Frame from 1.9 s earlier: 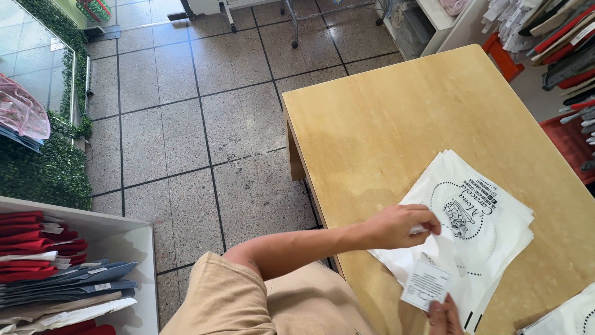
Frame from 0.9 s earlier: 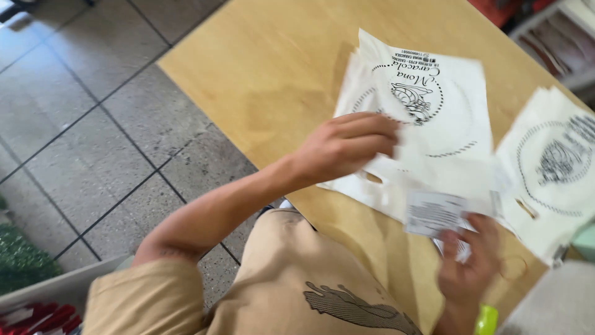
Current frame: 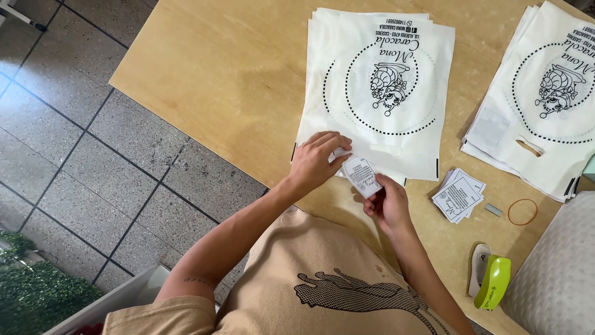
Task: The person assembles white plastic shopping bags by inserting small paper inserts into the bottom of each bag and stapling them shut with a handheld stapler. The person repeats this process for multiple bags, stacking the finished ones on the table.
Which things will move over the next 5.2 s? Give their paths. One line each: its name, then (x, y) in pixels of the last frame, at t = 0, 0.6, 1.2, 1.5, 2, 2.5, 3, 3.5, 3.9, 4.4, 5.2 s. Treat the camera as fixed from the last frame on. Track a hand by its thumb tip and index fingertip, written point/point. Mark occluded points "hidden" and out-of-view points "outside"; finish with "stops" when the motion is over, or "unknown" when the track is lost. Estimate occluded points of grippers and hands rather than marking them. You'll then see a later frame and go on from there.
white printed plastic bag: (386, 98) (391, 92) (393, 85) (392, 84) (381, 97) (366, 99) (376, 103) (386, 95) (392, 94) (391, 101) (397, 97)
small printed paper card: (362, 176) (353, 165) (342, 160) (335, 159) (349, 163) (342, 158) (334, 167) (345, 157) (342, 158) (343, 158) (336, 146)
left hand: (345, 154)/(346, 149) (351, 165)/(323, 128) (329, 151)/(327, 130) (324, 148)/(330, 134) (324, 165)/(331, 151) (324, 169)/(324, 150) (328, 180)/(332, 164) (328, 168)/(337, 154) (335, 168)/(338, 157) (335, 161)/(338, 155) (328, 143)/(329, 146)
right hand: (378, 175)/(375, 188) (360, 161)/(355, 171) (357, 157)/(349, 167) (353, 161)/(343, 169) (356, 159)/(358, 167) (349, 155)/(347, 160) (343, 164)/(341, 170) (346, 162)/(344, 167) (352, 160)/(345, 167) (353, 158)/(346, 169) (478, 273)/(502, 281)

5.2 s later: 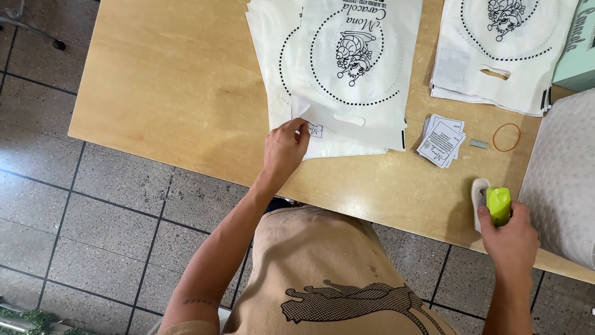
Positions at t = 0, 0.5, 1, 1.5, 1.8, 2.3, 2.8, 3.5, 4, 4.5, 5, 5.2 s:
white printed plastic bag: (355, 63) (361, 74) (360, 78) (363, 79) (362, 79) (359, 72) (358, 76) (359, 80) stops
small printed paper card: (312, 128) (319, 135) (317, 136) (316, 139) (315, 146) (332, 149) (327, 149) (326, 152) (326, 154) (323, 154) hidden hidden
green and white stapler: (493, 205) (339, 181) (335, 160) (337, 160) (340, 162) (356, 169) (344, 167) (340, 170) stops
left hand: (303, 128)/(306, 130) (311, 132)/(313, 134) (311, 137)/(314, 133) (317, 142)/(288, 124) (308, 144)/(304, 123) (319, 153)/(316, 140) (320, 150)/(313, 140) (320, 152)/(317, 145) (321, 155)/(315, 137) (315, 153)/(310, 124) (315, 156)/(311, 126) (316, 159)/(311, 127)
right hand: (482, 209)/(507, 209) (345, 168)/(345, 170) (333, 150)/(337, 150) (333, 149)/(338, 148) (333, 156)/(341, 151) (356, 162)/(358, 160) (348, 159)/(345, 157) (348, 156)/(347, 158) (344, 155)/(349, 159) (341, 157)/(349, 159) (341, 151)/(327, 167) (342, 151)/(326, 166)

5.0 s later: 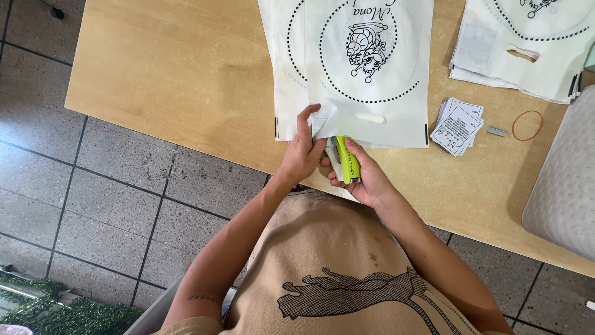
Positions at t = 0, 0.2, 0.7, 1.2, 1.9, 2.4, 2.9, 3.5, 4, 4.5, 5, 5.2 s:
white printed plastic bag: (368, 61) (367, 61) (363, 62) (359, 64) (363, 66) (371, 47) outside outside outside outside (588, 1) outside
green and white stapler: (346, 160) (346, 160) (345, 164) (344, 166) (344, 175) (376, 195) (482, 207) (476, 207) (465, 209) stops
left hand: (320, 140)/(316, 108) (321, 144)/(317, 109) (344, 145)/(310, 121) (355, 141)/(344, 156) (354, 149)/(343, 157) (342, 112)/(326, 107) outside outside (489, 24)/(482, 22) (519, 54)/(506, 53) (510, 92)/(498, 91) (508, 87)/(520, 73)
right hand: (347, 136)/(332, 152) (349, 135)/(331, 150) (346, 140)/(333, 151) (347, 141)/(337, 154) (343, 149)/(333, 160) (380, 195)/(369, 185) (470, 213)/(494, 198) (461, 216)/(494, 202) (448, 215)/(485, 203) stops

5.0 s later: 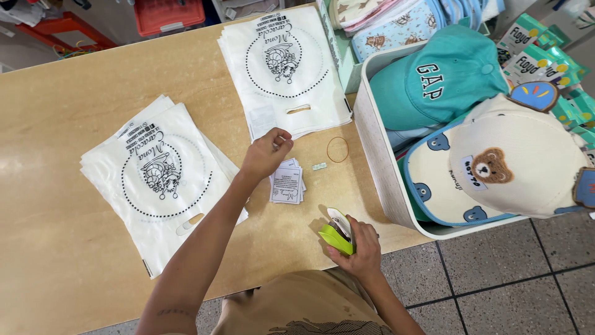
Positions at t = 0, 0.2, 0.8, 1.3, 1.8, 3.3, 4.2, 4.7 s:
white printed plastic bag: (284, 73) (286, 70) (286, 72) (283, 72) (233, 120) stops
small printed paper card: hidden hidden hidden hidden hidden hidden (248, 325) (224, 267)
green and white stapler: (337, 234) (339, 233) (339, 233) (338, 233) (340, 235) (327, 222) stops
left hand: (290, 141)/(290, 140) (297, 133)/(300, 120) (307, 137)/(315, 110) (315, 127)/(317, 97) (309, 134)/(317, 97) (245, 178)/(250, 175) outside (162, 294)/(163, 285)
right hand: (328, 246)/(349, 218) (328, 248)/(348, 219) (329, 248)/(350, 219) (329, 249)/(350, 220) (328, 249)/(348, 220) (327, 253)/(347, 222) (240, 328)/(236, 324) (222, 271)/(225, 277)

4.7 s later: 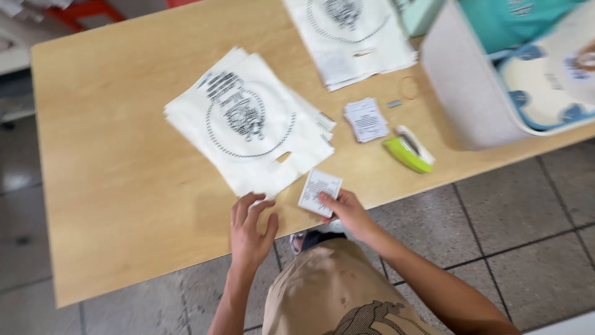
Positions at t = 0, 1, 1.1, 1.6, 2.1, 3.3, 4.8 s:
white printed plastic bag: (249, 126) (251, 112) (249, 108) (248, 92) (240, 71) (243, 102) (237, 105)
small printed paper card: (320, 193) (322, 149) (329, 148) (338, 154) (335, 143) (347, 160) (244, 172)
left hand: (274, 213)/(274, 204) (267, 165)/(265, 169) (262, 155)/(260, 158) (233, 115)/(232, 117) (210, 62)/(212, 67) (254, 139)/(251, 138) (235, 176)/(215, 155)
right hand: (320, 194)/(319, 204) (324, 148)/(322, 163) (330, 146)/(325, 159) (339, 148)/(335, 155) (338, 142)/(334, 148) (348, 159)/(342, 162) (247, 159)/(260, 163)

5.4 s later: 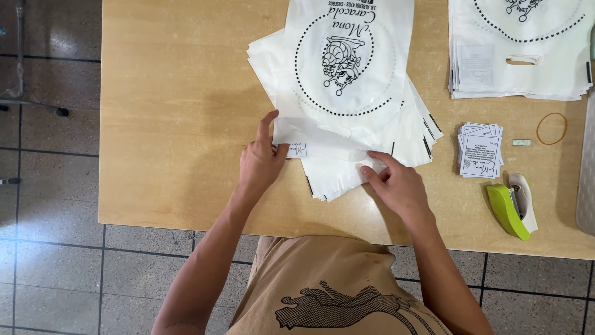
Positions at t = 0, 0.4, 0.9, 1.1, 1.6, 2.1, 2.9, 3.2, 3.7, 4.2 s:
white printed plastic bag: (342, 70) (353, 71) (356, 76) (357, 80) (347, 85) stops
small printed paper card: (294, 147) (303, 143) (303, 140) (302, 137) (307, 150) (307, 146) (320, 158) (320, 155) stops
left hand: (283, 147)/(276, 116) (287, 143)/(287, 107) (289, 142)/(295, 118) (288, 146)/(296, 116) (303, 161)/(301, 135) (300, 156)/(302, 134) (309, 162)/(313, 138) (308, 162)/(310, 138) (315, 166)/(309, 144) (309, 161)/(315, 158)
right hand: (365, 169)/(370, 157) (372, 168)/(377, 157) (349, 177)/(354, 164) (319, 185)/(317, 171) (308, 182)/(307, 161) (315, 173)/(315, 149) (333, 159)/(324, 154) (340, 154)/(328, 151) (339, 156)/(330, 149) (338, 159)/(327, 151)

